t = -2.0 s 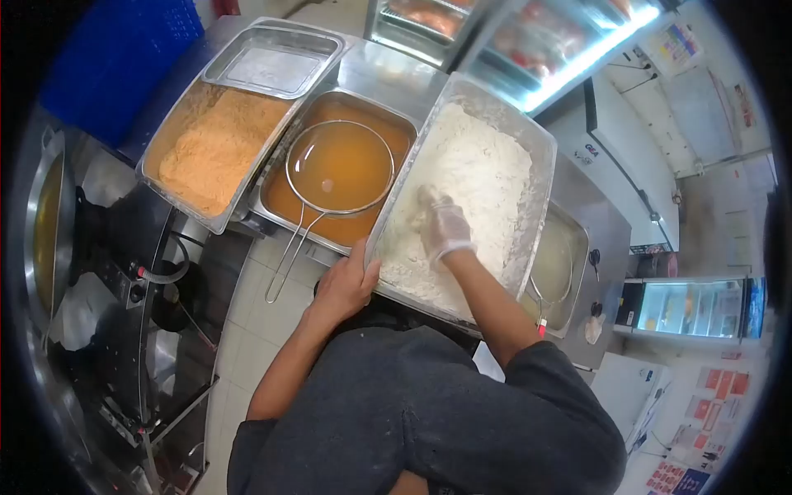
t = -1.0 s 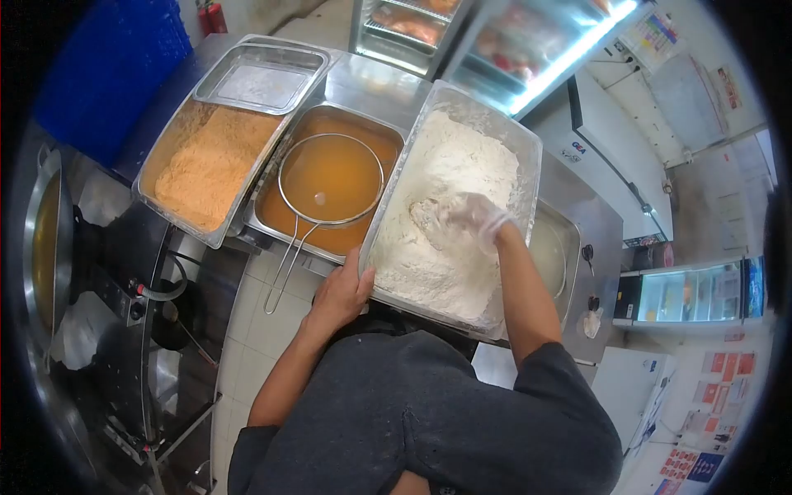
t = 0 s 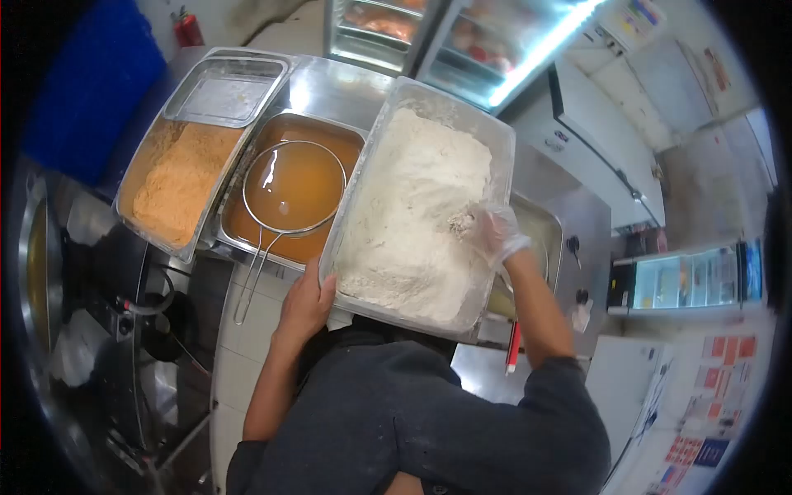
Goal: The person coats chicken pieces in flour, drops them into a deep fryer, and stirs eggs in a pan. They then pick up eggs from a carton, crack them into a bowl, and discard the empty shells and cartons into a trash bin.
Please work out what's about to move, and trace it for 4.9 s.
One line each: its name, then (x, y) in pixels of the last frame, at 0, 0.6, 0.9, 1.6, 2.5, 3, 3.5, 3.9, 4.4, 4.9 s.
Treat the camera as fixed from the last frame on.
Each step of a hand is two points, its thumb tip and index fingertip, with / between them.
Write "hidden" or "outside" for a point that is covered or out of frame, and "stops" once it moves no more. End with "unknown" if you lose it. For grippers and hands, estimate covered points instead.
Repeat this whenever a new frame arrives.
flour-coated chicken piece: (465, 225) (412, 231) (113, 421) hidden hidden hidden hidden hidden hidden hidden
left hand: (332, 276)/(321, 253) (267, 427)/(257, 424) (296, 477)/(295, 477) outside outside outside (282, 439)/(309, 413) (402, 305)/(416, 291) (409, 210)/(426, 227) (437, 256)/(445, 278)
right hand: (466, 222)/(469, 210) (426, 229)/(421, 197) (109, 434)/(70, 398) unknown

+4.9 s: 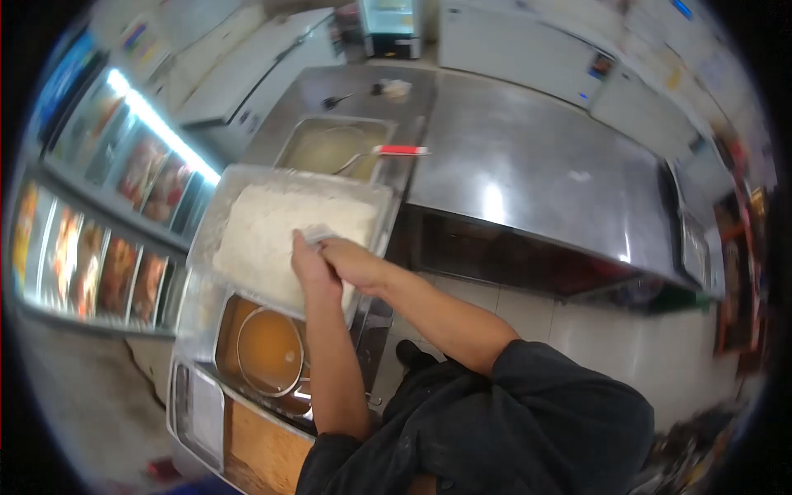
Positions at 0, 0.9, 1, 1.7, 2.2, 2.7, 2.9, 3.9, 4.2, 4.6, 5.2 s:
left hand: (295, 231)/(316, 223) (499, 274)/(487, 273) (537, 308)/(527, 302) (647, 341)/(643, 342) (706, 341)/(703, 339) (716, 357)/(714, 355) (719, 364)/(718, 363) (722, 370)/(721, 368) (720, 370)/(719, 368) (727, 384)/(725, 383) unknown
right hand: (319, 257)/(307, 258) (626, 384)/(620, 386) (662, 390)/(659, 390) (626, 415)/(617, 422) (649, 411)/(645, 413) (724, 425)/(721, 427) unknown

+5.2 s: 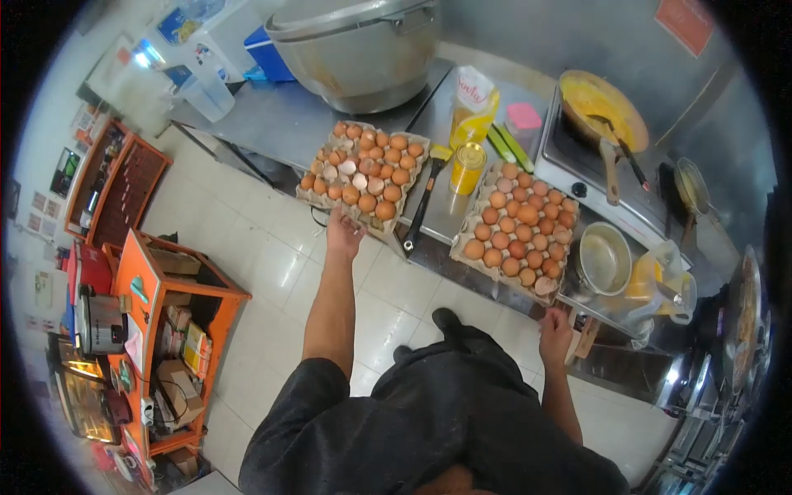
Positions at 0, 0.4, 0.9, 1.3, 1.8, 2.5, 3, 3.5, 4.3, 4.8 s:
cardboard egg tray with cracked shells: (364, 171) (361, 176) (346, 169) (348, 157) (345, 149) (349, 151) (349, 151) (349, 151) (351, 159) (367, 169)
whole brown egg: hidden hidden hidden hidden hidden hidden hidden hidden (385, 175) (407, 187)
left hand: (337, 208)/(344, 209) (337, 200)/(345, 193) (318, 194)/(327, 185) (316, 173)/(331, 169) (315, 166)/(328, 165) (439, 194)/(429, 170) (471, 215)/(457, 187) (358, 212)/(353, 209) (327, 188)/(334, 192) (345, 199)/(355, 204)
right hand: (550, 314)/(548, 313) (531, 348)/(528, 348) (523, 366)/(523, 367) (509, 354)/(508, 358) (483, 348)/(480, 349) (560, 254)/(563, 253) (552, 229)/(563, 225) (559, 234)/(570, 233) (377, 198)/(385, 181) (403, 214)/(406, 193)

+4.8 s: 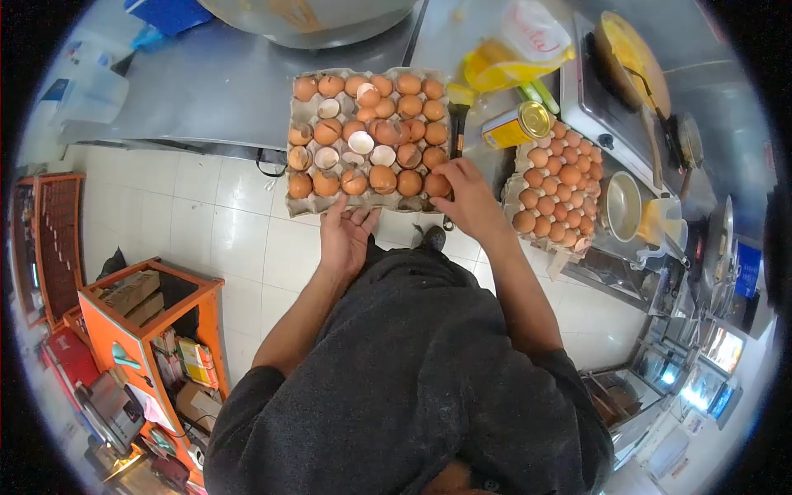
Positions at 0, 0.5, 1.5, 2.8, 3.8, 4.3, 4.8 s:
cardboard egg tray with cracked shells: (368, 140) (396, 144) (393, 142) (381, 141) (358, 140) (356, 137) (352, 138)
whole brown egg: (434, 157) (457, 160) hidden (449, 165) (436, 165) (432, 165) hidden
left hand: (343, 194)/(354, 190) (371, 197)/(379, 197) (365, 197)/(375, 199) (356, 200)/(363, 200) (338, 203)/(349, 200) (333, 205)/(345, 200) (329, 205)/(342, 199)
right hand: (439, 200)/(440, 170) (460, 203)/(464, 177) (434, 203)/(433, 173) (448, 112)/(457, 103) (440, 87)/(436, 71) (432, 84)/(435, 74) (407, 124)/(412, 102)

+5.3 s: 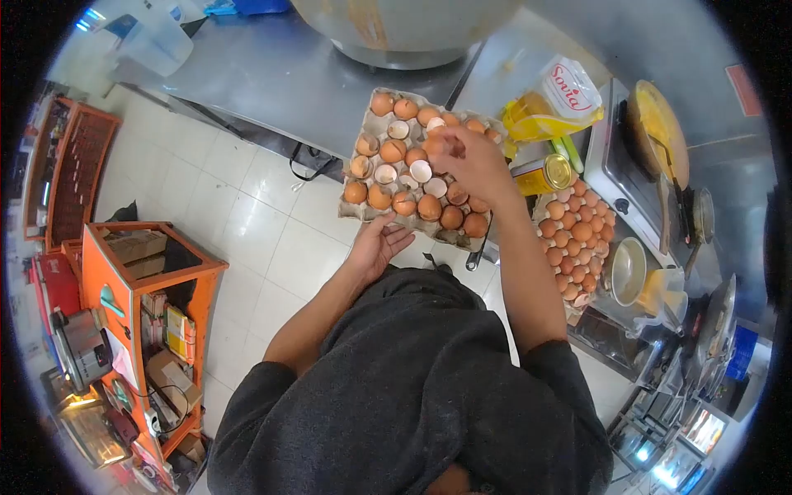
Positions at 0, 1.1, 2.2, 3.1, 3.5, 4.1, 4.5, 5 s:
whole brown egg: hidden (481, 202) (523, 192) (592, 260) (590, 249) stops
cracked brown eggshell: (437, 145) (400, 128) (402, 129) hidden hidden hidden hidden hidden
cracked brown eggshell: hidden hidden hidden hidden (601, 267) (603, 256) (604, 249) (564, 227)
right hand: (437, 160)/(445, 145) (475, 207)/(492, 192) (545, 202)/(531, 176) (591, 263)/(605, 264) (610, 280)/(615, 278) (604, 253)/(614, 243) (604, 248)/(610, 243) (577, 231)/(579, 222)

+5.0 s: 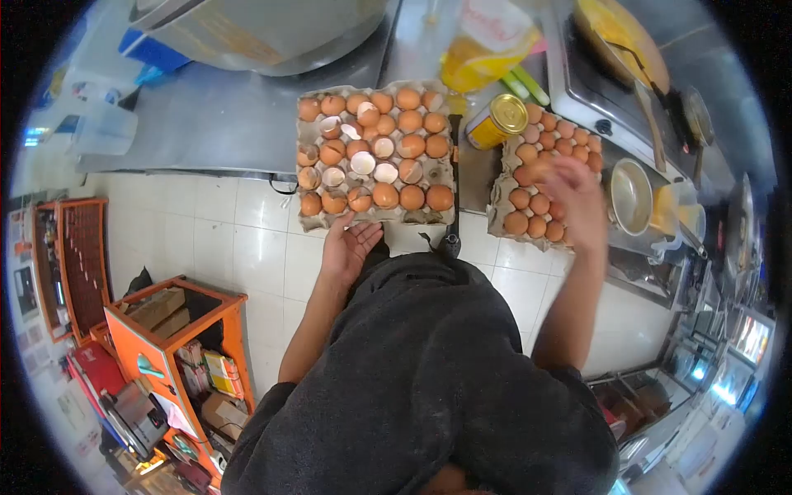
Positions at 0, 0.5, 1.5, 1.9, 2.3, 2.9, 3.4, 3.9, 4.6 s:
cracked brown eggshell: (530, 173) (434, 173) (437, 172) (435, 172) (434, 172) (431, 172) (436, 172) (438, 173) (430, 172)
cracked brown eggshell: hidden hidden (575, 185) (354, 137) (365, 115) hidden hidden hidden hidden
pale broken eggshell half: (587, 242) (587, 242) (587, 242) (587, 242) (587, 242) (587, 242) (597, 220) (341, 160) hidden
right hand: (546, 174)/(549, 162) (585, 197)/(594, 186) (576, 193)/(584, 184) (355, 145)/(364, 117) (377, 138)/(380, 107) (580, 249)/(592, 233) (595, 223)/(607, 210) (337, 174)/(346, 135) (592, 208)/(600, 196)

